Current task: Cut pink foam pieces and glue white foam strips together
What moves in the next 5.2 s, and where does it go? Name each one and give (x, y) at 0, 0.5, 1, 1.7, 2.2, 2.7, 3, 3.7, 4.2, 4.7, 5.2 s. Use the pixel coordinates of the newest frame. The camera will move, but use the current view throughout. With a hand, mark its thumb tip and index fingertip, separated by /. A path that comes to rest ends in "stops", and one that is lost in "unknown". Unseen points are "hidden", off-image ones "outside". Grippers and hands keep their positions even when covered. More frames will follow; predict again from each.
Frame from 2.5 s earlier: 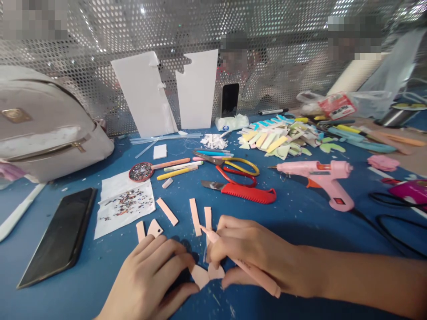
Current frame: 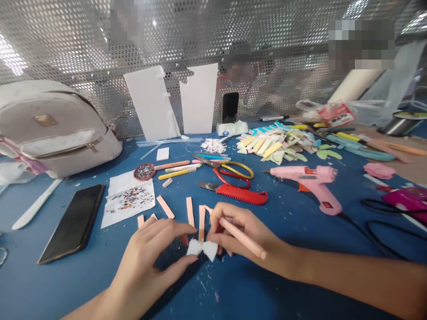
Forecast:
pink marker pen: (238, 234) (242, 237) (244, 230) (245, 216) (237, 244) (237, 242) (238, 244) (240, 252) (239, 250) (229, 256) (199, 260)
pink foam bow: (202, 248) (208, 257) (206, 247) (184, 243) (188, 249) stops
left hand: (194, 249)/(196, 237) (209, 272)/(205, 249) (200, 241)/(206, 239) (182, 248)/(188, 236) (187, 259)/(192, 250) (189, 255)/(189, 249) (188, 257)/(190, 249) (186, 256)/(190, 248) (186, 252)/(191, 247) (185, 251)/(189, 245) (186, 249)/(190, 243)
right hand: (208, 241)/(216, 236) (209, 254)/(220, 237) (216, 233)/(220, 232) (226, 208)/(223, 225) (238, 255)/(208, 243) (232, 254)/(206, 246) (234, 253)/(206, 250) (238, 260)/(210, 261) (236, 258)/(210, 256) (243, 276)/(208, 263) (230, 280)/(213, 279)

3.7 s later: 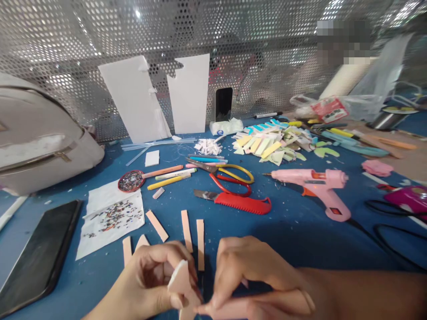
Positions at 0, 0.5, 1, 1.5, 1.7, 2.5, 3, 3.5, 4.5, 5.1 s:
pink marker pen: (255, 306) (254, 305) (241, 317) outside outside (207, 317) (203, 319) outside (248, 302) (249, 305)
left hand: (182, 306)/(187, 288) (181, 301)/(188, 285) (181, 298)/(186, 283) (182, 296)/(187, 279) (182, 294)/(188, 280) (182, 294)/(187, 279) (183, 293)/(189, 281) (182, 290)/(188, 277) (183, 299)/(186, 282) (184, 303)/(186, 284)
right hand: outside/(215, 317) outside/(214, 310) outside outside outside outside outside outside outside/(212, 292) outside/(212, 293)

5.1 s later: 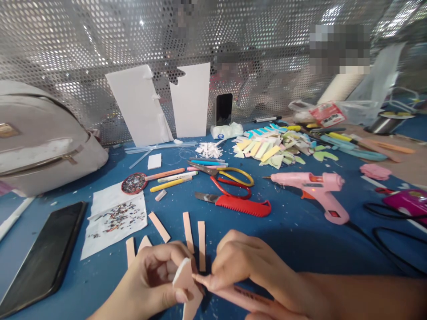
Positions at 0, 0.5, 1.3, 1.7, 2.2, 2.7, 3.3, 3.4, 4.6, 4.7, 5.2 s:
pink marker pen: (247, 298) (247, 305) (247, 307) (247, 299) (248, 307) (253, 311) (252, 316) (249, 309) (255, 318) (253, 319) outside
pink foam bow: (189, 288) (189, 288) (189, 289) (190, 290) (190, 292) (190, 294) (192, 298) (192, 297) (193, 302) stops
left hand: (186, 299)/(188, 283) (186, 297)/(189, 283) (187, 299)/(191, 283) (189, 301)/(191, 283) (190, 304)/(191, 284) (189, 309)/(191, 288) (189, 316)/(191, 292) (189, 315)/(192, 292) outside/(193, 301) stops
right hand: outside/(213, 287) outside/(215, 303) outside/(211, 304) outside/(208, 299) outside/(210, 300) outside/(215, 305) outside/(215, 316) outside/(211, 312) outside/(218, 317) outside/(214, 317) outside

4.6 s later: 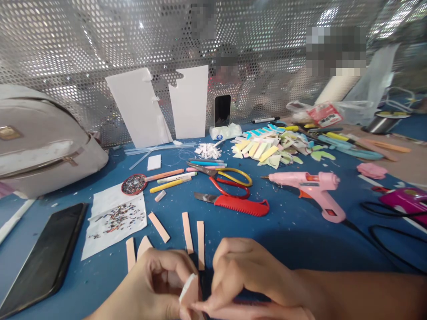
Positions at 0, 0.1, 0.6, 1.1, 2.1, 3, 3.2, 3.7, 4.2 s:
pink marker pen: (250, 312) (248, 313) (255, 315) (246, 312) (253, 306) (257, 268) (255, 254) (254, 257) (239, 292)
pink foam bow: (191, 300) (192, 300) (191, 301) (192, 301) (193, 302) (195, 301) (196, 309) (192, 294) (194, 292)
left hand: outside/(192, 298) (192, 319)/(192, 297) outside/(191, 298) outside/(191, 301) outside/(192, 300) outside/(200, 287) outside/(206, 283) outside/(203, 272) (189, 312)/(190, 268)
right hand: outside/(215, 313) outside/(212, 313) outside/(217, 316) outside outside/(217, 308) (254, 257)/(218, 269) (248, 238)/(227, 252) (244, 241)/(222, 252) (220, 294)/(211, 300)

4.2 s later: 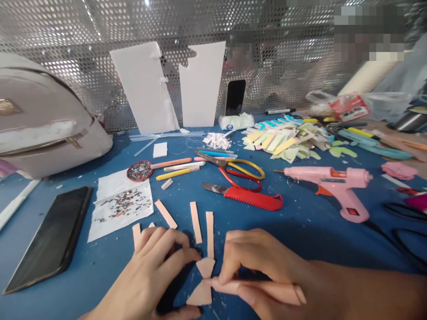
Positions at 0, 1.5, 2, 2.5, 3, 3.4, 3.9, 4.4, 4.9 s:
pink marker pen: (257, 289) outside (268, 314) outside outside outside (264, 224) (232, 228) (238, 233)
pink foam bow: (203, 282) (202, 282) (203, 281) (202, 281) (203, 280) (202, 281) (200, 314) stops
pink foam strip: (210, 235) (210, 235) (210, 235) (210, 235) (210, 235) (210, 235) (210, 235) (213, 242) (213, 248)
left hand: (197, 301)/(199, 259) (189, 287)/(200, 261) (190, 287)/(201, 264) (190, 288)/(201, 263) (191, 290)/(200, 264) (191, 290)/(200, 264) (175, 300)/(217, 294) (146, 205)/(154, 197) (189, 237)/(193, 201)
right hand: (235, 289)/(225, 294) (242, 306)/outside (242, 292)/(238, 313) (238, 315)/outside outside outside (256, 208)/(232, 214) (215, 258)/(213, 229) (219, 228)/(225, 236)

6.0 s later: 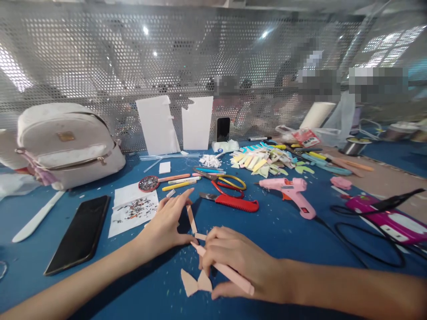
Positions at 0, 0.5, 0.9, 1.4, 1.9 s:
pink marker pen: (223, 268) (226, 275) (221, 274) (233, 237) (233, 242)
pink foam bow: (197, 283) (198, 282) (197, 278) (209, 235) (213, 222)
pink foam strip: (203, 237) (203, 237) (203, 237) (203, 237) (214, 236)
left hand: (192, 236)/(194, 190) (173, 196)/(176, 179) (167, 200)/(173, 189) (178, 216)/(183, 197) (193, 232)/(194, 199)
right hand: (208, 304)/(207, 277) (209, 311)/(210, 281) (202, 311)/(206, 278) (218, 249)/(218, 238) (224, 251)/(222, 242)

